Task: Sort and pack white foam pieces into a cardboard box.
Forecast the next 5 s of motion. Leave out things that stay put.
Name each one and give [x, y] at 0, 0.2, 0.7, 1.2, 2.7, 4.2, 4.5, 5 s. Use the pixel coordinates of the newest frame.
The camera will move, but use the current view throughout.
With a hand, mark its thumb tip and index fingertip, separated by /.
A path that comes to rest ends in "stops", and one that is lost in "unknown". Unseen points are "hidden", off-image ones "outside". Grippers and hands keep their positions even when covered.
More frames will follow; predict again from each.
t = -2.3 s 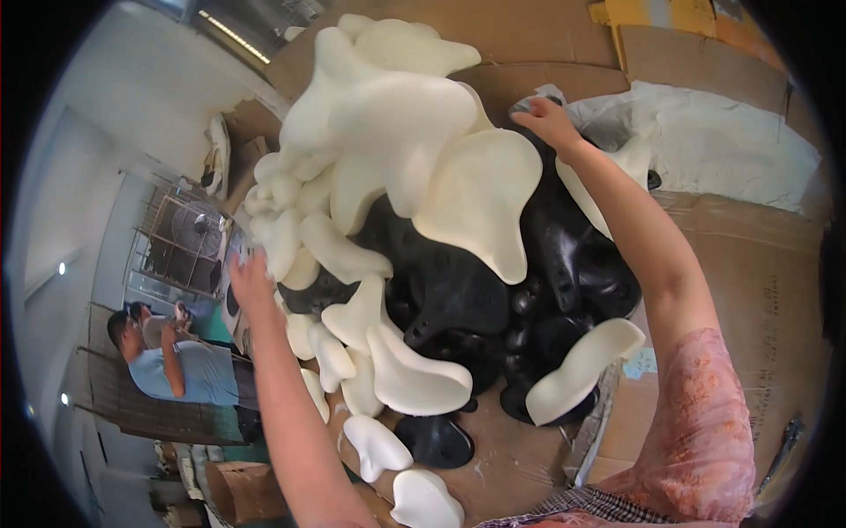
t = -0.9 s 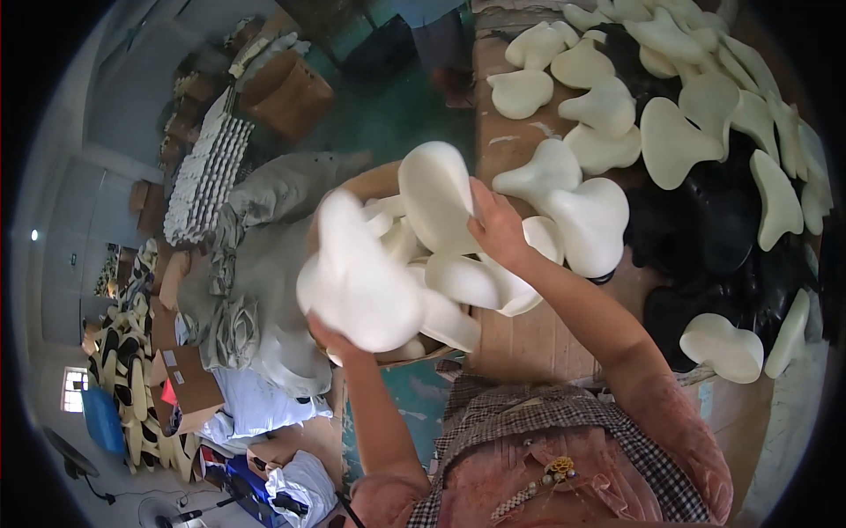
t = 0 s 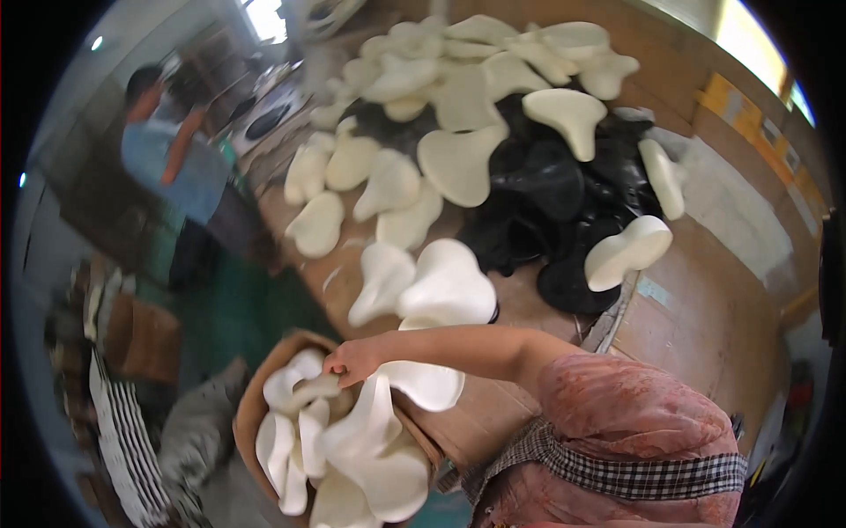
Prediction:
white foam saddle: [463, 99] [463, 99] [463, 99] [464, 79] [345, 522] [316, 515] stops
white foam saddle: [605, 73] [605, 73] [605, 73] [600, 84] [311, 382] hidden hidden hidden
white foam saddle: [426, 379] [426, 379] [426, 379] [426, 379] [426, 379] [426, 374] [418, 368] [384, 272]
white foam saddle: [381, 280] [381, 280] [381, 280] [381, 280] [381, 280] [381, 280] [381, 280] [423, 288]
white foam saddle: [449, 284] [449, 284] [449, 284] [449, 284] [449, 284] [491, 255] [502, 233] [453, 185]
left hand: [316, 434]/[310, 430] [291, 393]/[276, 391] [481, 89]/[469, 98] [501, 81]/[497, 84] outside [433, 399]/[421, 402] [413, 391]/[402, 383] [374, 298]/[380, 295]
right hand: [346, 384]/[330, 369] [459, 213]/[447, 195] [645, 74]/[659, 68] [607, 70]/[617, 65] [356, 388]/[346, 385] [515, 208]/[517, 196] [536, 197]/[536, 194] [475, 189]/[476, 182]

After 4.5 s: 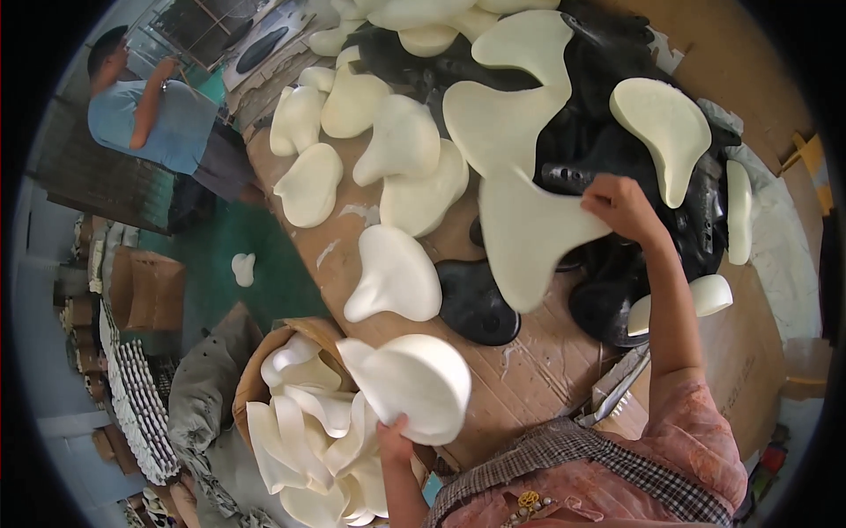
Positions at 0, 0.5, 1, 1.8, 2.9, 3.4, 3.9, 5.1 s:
white foam saddle: [315, 504] [315, 504] [315, 504] [315, 504] [315, 504] [253, 504] [328, 500] hidden
white foam saddle: [412, 383] [377, 260] [393, 243] [267, 483] hidden hidden hidden hidden
white foam saddle: [394, 275] [424, 282] [434, 254] hidden hidden hidden hidden hidden
white foam saddle: [533, 231] [473, 144] [452, 172] [340, 346] [279, 443] [299, 416] stops
white foam saddle: [496, 121] [496, 121] [507, 137] [266, 311] hidden hidden hidden hidden
white foam saddle: hidden hidden hidden hidden [319, 259] [319, 259] [319, 259] [269, 352]
left hand: [406, 410]/[395, 393] [364, 296]/[374, 284] [389, 275]/[397, 261] [290, 488]/[290, 453] [332, 470]/[286, 451] outside/[239, 524] [268, 455]/[252, 449] [263, 396]/[250, 382]
right hand: [588, 204]/[589, 197] [503, 160]/[505, 147] [488, 205]/[499, 183] [378, 411]/[375, 380] [358, 441]/[346, 439] [383, 282]/[375, 264] [396, 265]/[380, 238] [451, 181]/[470, 164]

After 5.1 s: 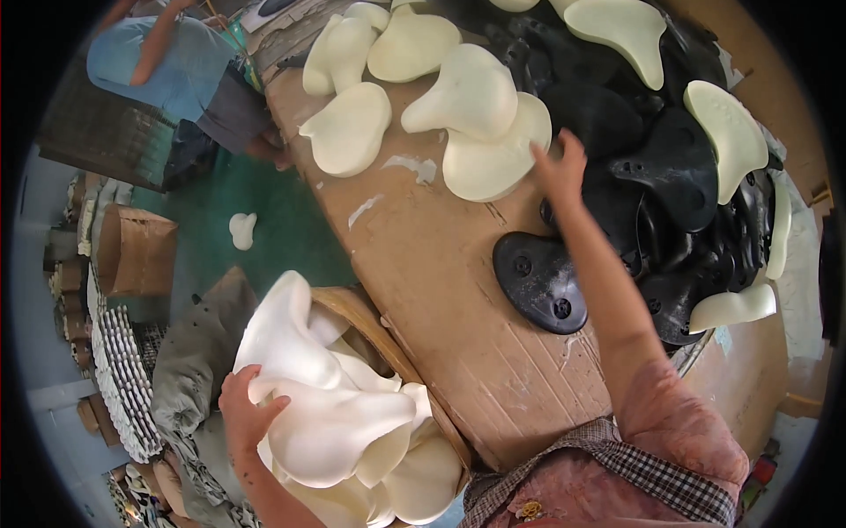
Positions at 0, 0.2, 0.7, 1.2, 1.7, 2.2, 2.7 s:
cardboard box: [364, 403] [364, 403] [364, 403] [364, 403] [364, 403] [351, 415] [355, 385]
white foam saddle: [337, 429] [337, 429] [337, 429] [337, 429] [337, 429] [337, 429] [339, 356]
white foam saddle: [284, 337] [285, 335] [171, 479] outside [326, 480] [307, 503] [320, 414]
white foam saddle: [496, 156] [496, 156] [494, 173] [542, 297] [412, 483] [409, 450] [432, 386]
white foam saddle: [465, 92] [465, 92] [461, 93] [460, 154] [505, 137] stops
left hand: [274, 394]/[256, 375] [267, 382]/[250, 367] [209, 508]/[201, 501] outside [350, 518]/[303, 519] outside [333, 502]/[334, 489]
right hand: [529, 146]/[547, 132] [496, 103]/[525, 91] [545, 136]/[547, 125] [637, 244]/[649, 213] [458, 492]/[438, 487] [451, 472]/[441, 471] [485, 438]/[487, 421]

